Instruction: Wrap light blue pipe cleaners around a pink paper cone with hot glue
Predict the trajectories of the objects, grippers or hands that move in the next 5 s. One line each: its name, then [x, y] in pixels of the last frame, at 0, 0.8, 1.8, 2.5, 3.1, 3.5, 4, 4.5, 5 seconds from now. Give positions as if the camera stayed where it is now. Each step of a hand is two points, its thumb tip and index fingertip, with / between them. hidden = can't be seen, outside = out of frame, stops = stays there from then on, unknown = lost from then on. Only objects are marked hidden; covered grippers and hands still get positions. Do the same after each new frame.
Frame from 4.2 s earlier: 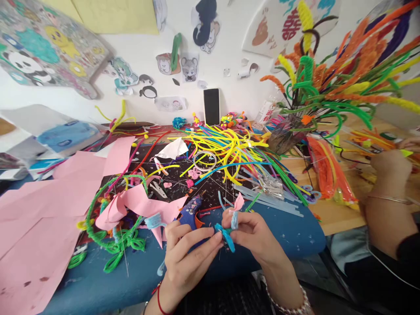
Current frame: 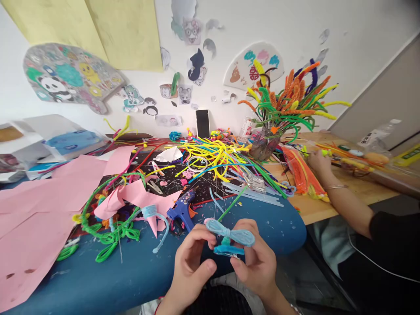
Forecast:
blue pipe cleaner propeller hair clip: [228, 240] [233, 258] [231, 255] [219, 248] [222, 242] [220, 241] [220, 243] [229, 246] [232, 245]
left hand: [214, 265]/[215, 244] [231, 272]/[227, 276] [230, 273]/[228, 269] [213, 256]/[211, 259] [221, 256]/[216, 248] [220, 250]/[217, 247] [218, 253]/[216, 249] [216, 259]/[216, 248] [226, 263]/[228, 263]
right hand: [232, 255]/[228, 245] [236, 275]/[233, 269] [236, 267]/[234, 269] [214, 262]/[217, 260] [223, 254]/[223, 251] [222, 248]/[220, 249] [218, 259]/[217, 249] [227, 257]/[229, 253] [223, 249]/[219, 250]

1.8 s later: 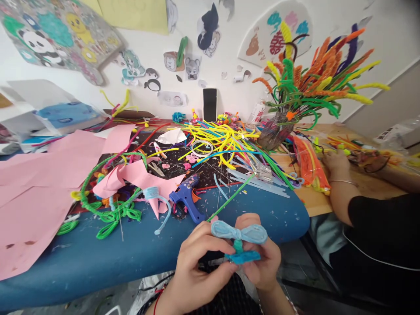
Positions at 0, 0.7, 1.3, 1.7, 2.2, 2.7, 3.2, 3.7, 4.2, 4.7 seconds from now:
blue pipe cleaner propeller hair clip: [239, 243] [226, 235] [229, 230] [227, 228] [227, 230] [236, 233] [241, 234] [237, 237] [233, 239] [219, 235]
left hand: [237, 261]/[236, 258] [219, 242]/[216, 244] [227, 242]/[222, 235] [226, 237]/[223, 234] [224, 239]/[223, 235] [223, 246]/[223, 235] [234, 252]/[237, 252] [226, 253]/[233, 254] [221, 248]/[221, 274] [208, 243]/[210, 242]
right hand: [245, 257]/[241, 256] [222, 250]/[224, 247] [230, 241]/[230, 238] [229, 236]/[227, 236] [225, 246]/[223, 235] [234, 244]/[235, 240] [231, 236]/[225, 236] [228, 233]/[223, 236] [225, 238]/[222, 239] [229, 240]/[220, 239]

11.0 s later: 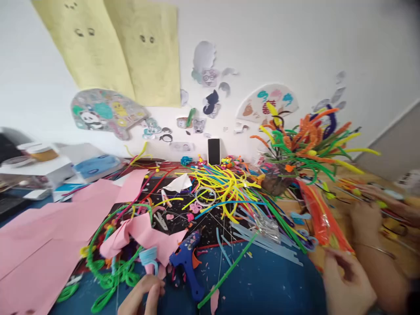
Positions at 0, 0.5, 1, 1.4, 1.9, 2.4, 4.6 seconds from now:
pink paper cone wrapped with light blue pipe cleaner: [149, 260] [149, 260] [148, 271] [162, 271] [190, 272] hidden [167, 290]

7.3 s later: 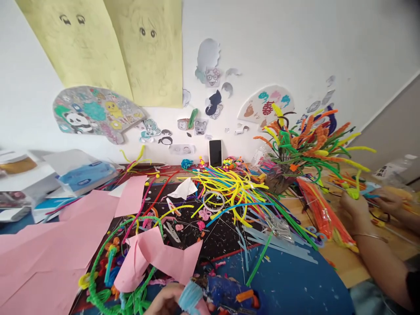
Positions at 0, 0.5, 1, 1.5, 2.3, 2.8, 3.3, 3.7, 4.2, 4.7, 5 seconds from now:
blue hot glue gun: hidden [241, 295] outside outside outside outside outside outside outside outside outside

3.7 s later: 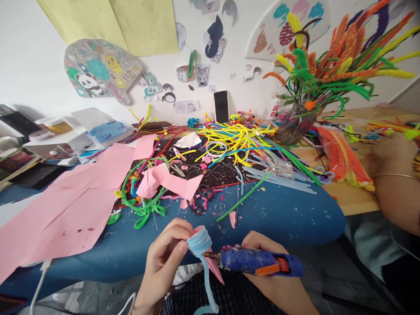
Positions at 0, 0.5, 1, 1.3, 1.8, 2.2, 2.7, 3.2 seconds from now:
left hand: [185, 240]/[194, 247] [184, 242]/[193, 248] [180, 243]/[190, 251] [180, 243]/[189, 251] [181, 242]/[189, 251] [182, 239]/[188, 251] [184, 239]/[187, 249] [192, 231]/[188, 244]

